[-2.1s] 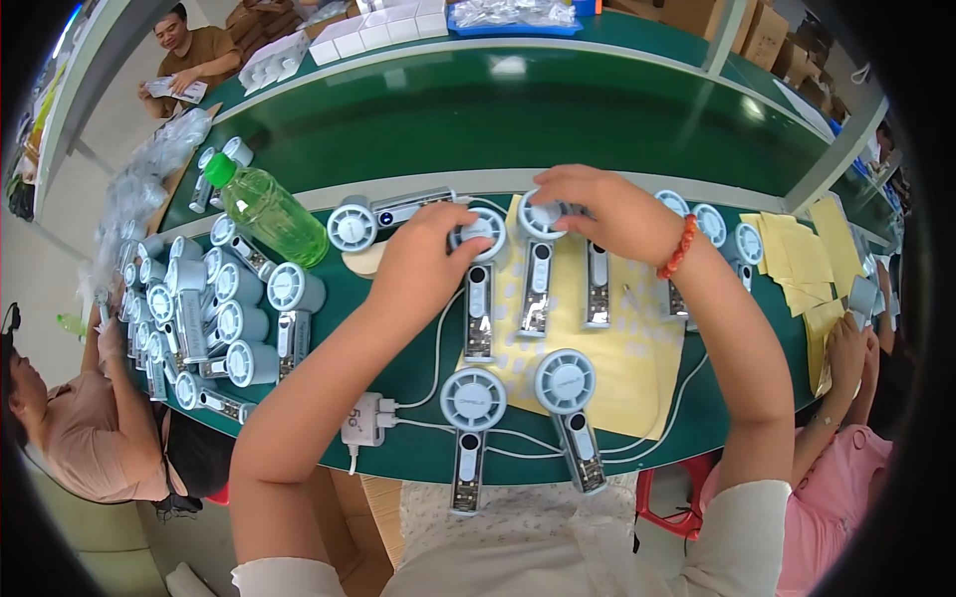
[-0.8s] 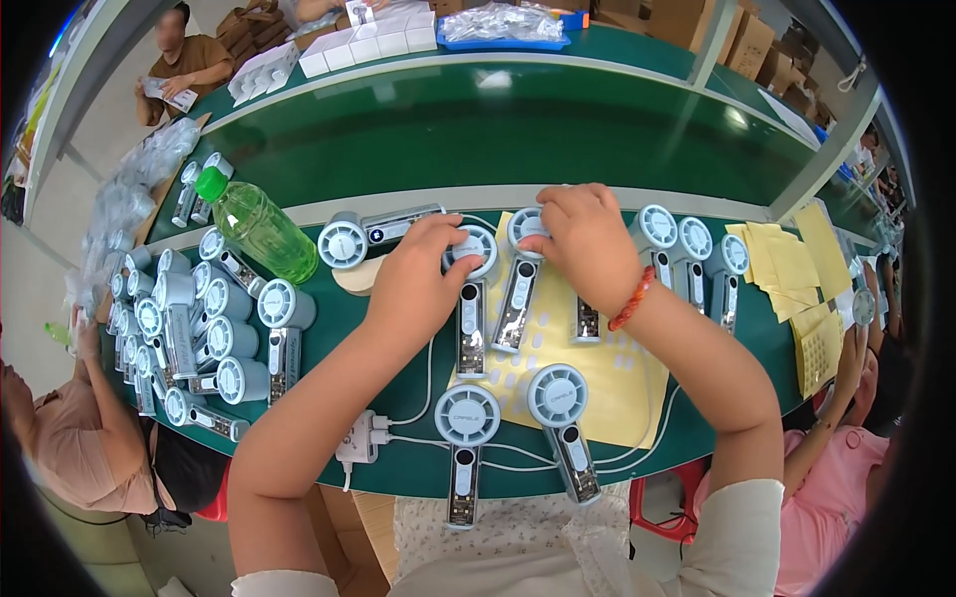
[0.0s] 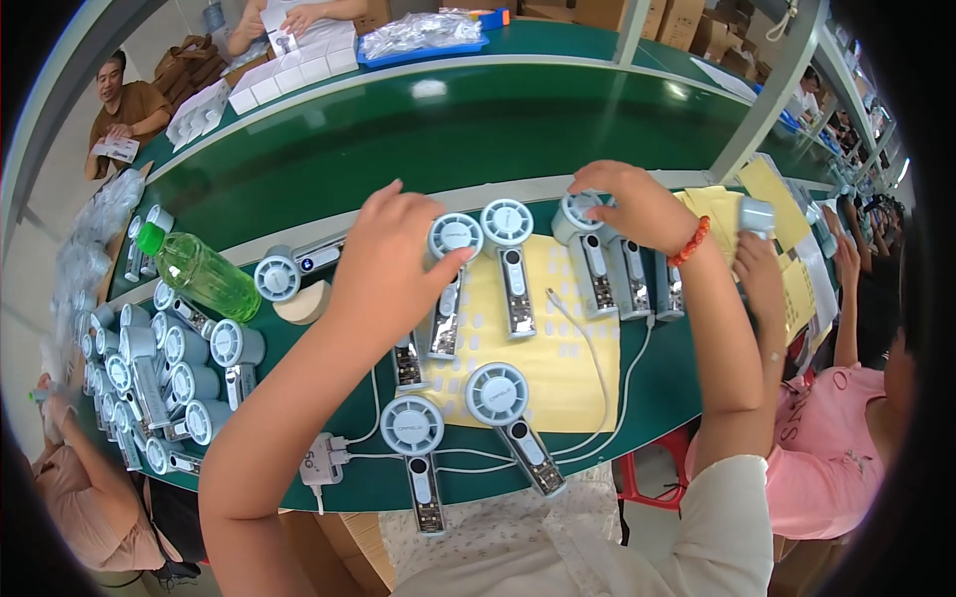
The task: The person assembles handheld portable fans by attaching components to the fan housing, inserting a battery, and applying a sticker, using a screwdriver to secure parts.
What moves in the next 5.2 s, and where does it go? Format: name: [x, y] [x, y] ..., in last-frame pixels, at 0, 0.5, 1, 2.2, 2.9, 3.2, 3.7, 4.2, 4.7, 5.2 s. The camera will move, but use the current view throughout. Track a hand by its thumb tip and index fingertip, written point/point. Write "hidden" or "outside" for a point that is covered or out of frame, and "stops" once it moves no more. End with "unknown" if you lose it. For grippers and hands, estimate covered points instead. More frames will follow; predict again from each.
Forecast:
left hand: [462, 250]/[441, 213] [523, 229]/[489, 215] [508, 235]/[498, 216] [507, 236]/[504, 214] [510, 237]/[510, 214] [513, 236]/[506, 216] [511, 234]/[502, 214] [516, 237]/[497, 190] [413, 553]/[408, 539] [431, 540]/[433, 543]
right hand: [594, 215]/[579, 195] [583, 216]/[592, 202] [587, 217]/[583, 201] [582, 213]/[570, 196] [576, 215]/[574, 196] [577, 216]/[575, 198] [576, 216]/[571, 199] [584, 207]/[582, 182] [623, 215]/[634, 205] [625, 220]/[626, 207]

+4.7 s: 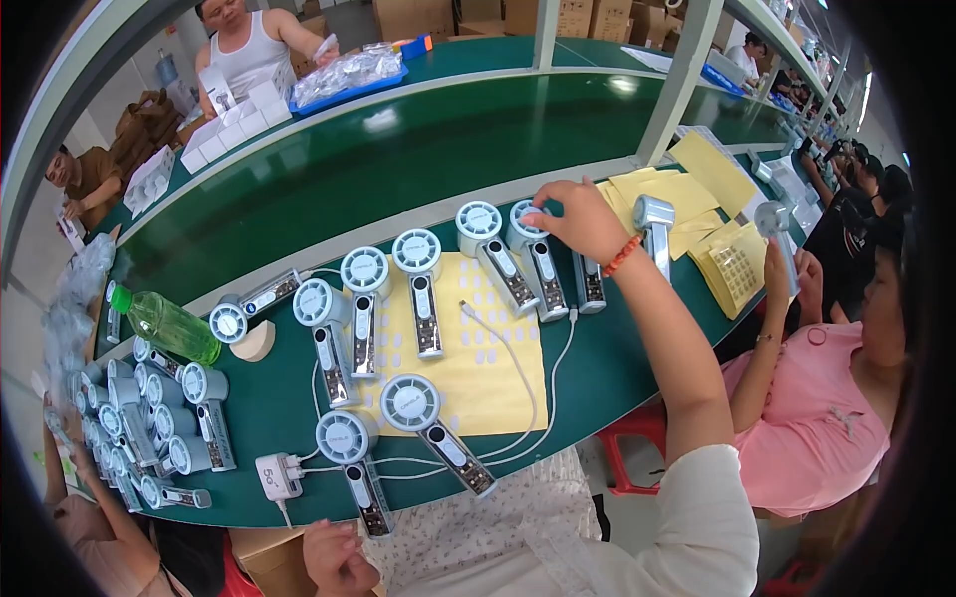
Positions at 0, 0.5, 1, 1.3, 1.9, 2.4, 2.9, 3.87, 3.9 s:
light blue handheld fan: [356, 469] [356, 469] [356, 469] [356, 469] [356, 469] [353, 461] [308, 477] [440, 414] [441, 414]
white charging cable: [527, 385] [527, 385] [527, 385] [527, 385] [527, 385] [527, 429] [533, 442] [488, 497] [488, 497]
left hand: [369, 556]/[360, 542] [395, 547]/[394, 549] [400, 549]/[397, 550] [339, 541]/[334, 536] [335, 513]/[321, 494] [387, 482]/[353, 458] [307, 474]/[338, 456] [452, 385]/[469, 359] [454, 387]/[470, 359]
right hand: [529, 219]/[542, 207] [534, 223]/[534, 210] [558, 194]/[558, 174] [588, 218]/[592, 200] [580, 219]/[584, 203] [497, 351]/[492, 330] [505, 389]/[476, 376] [545, 479]/[518, 524] [543, 483]/[518, 525]

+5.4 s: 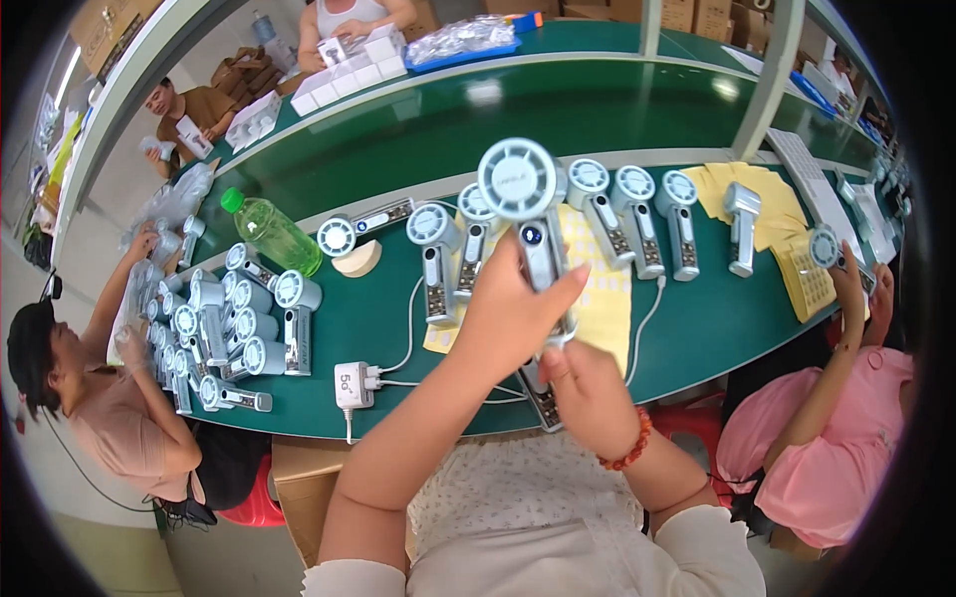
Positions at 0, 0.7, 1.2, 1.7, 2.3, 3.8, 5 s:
light blue handheld fan: [533, 233] [398, 149] [390, 145] stops
light blue handheld fan: [541, 397] [522, 377] [630, 289] [522, 261] [512, 265] [498, 88] [404, 138]
white charging cable: [500, 400] [478, 433] [534, 411] [576, 404] [546, 401] [517, 390] [516, 392]
left hand: [579, 273]/[556, 244] [424, 150]/[391, 147] [500, 111]/[510, 100] [502, 220]/[555, 227] [478, 232]/[533, 237] [503, 81]/[505, 79] [440, 276]/[414, 265]
right hand: [553, 349]/[553, 375] [530, 417]/[549, 376] [641, 347]/[620, 301] [631, 340]/[606, 365] [598, 358]/[565, 389] [557, 297]/[559, 289] [561, 349]/[552, 351]

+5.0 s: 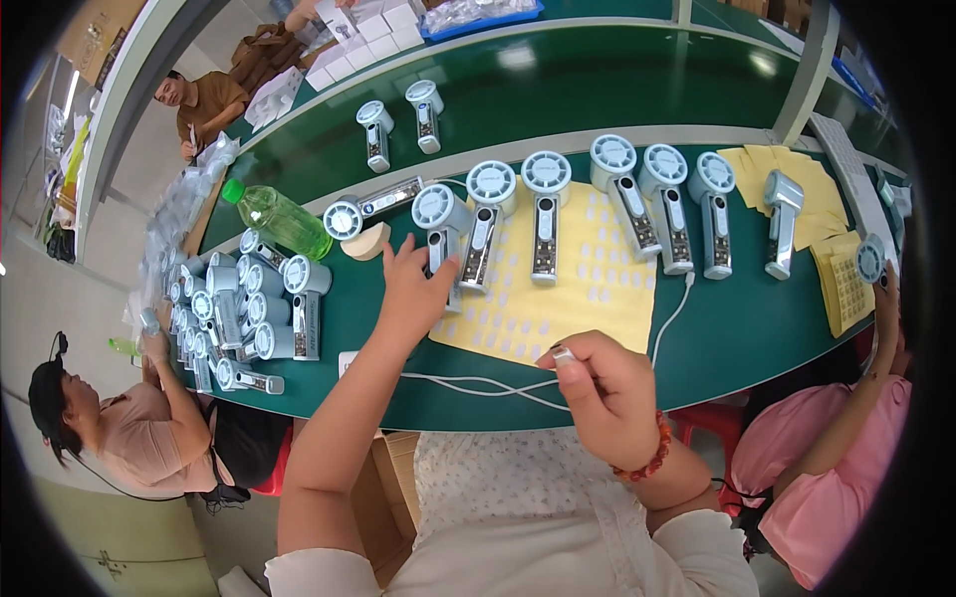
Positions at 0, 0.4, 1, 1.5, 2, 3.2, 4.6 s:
light blue handheld fan: [441, 242] [422, 234] [455, 264] [447, 284] [473, 273] [446, 106] [398, 131]
light blue handheld fan: [485, 218] [485, 218] [485, 218] [485, 218] [485, 218] [485, 218] [443, 302]
white charging cable: [523, 390] [486, 395] [503, 422] [500, 418] [553, 449] [511, 395] [478, 507]
left hand: [452, 261]/[427, 248] [402, 241]/[443, 231] [442, 269]/[482, 238] [475, 306]/[490, 250] [475, 265]/[513, 262] [459, 113]/[423, 113] [436, 305]/[481, 260]
right hand: [560, 363]/[552, 361] [520, 369]/[501, 387] [562, 377]/[522, 410] [551, 381]/[519, 414] [548, 354]/[521, 382] [542, 370]/[552, 356] [532, 405]/[499, 427]

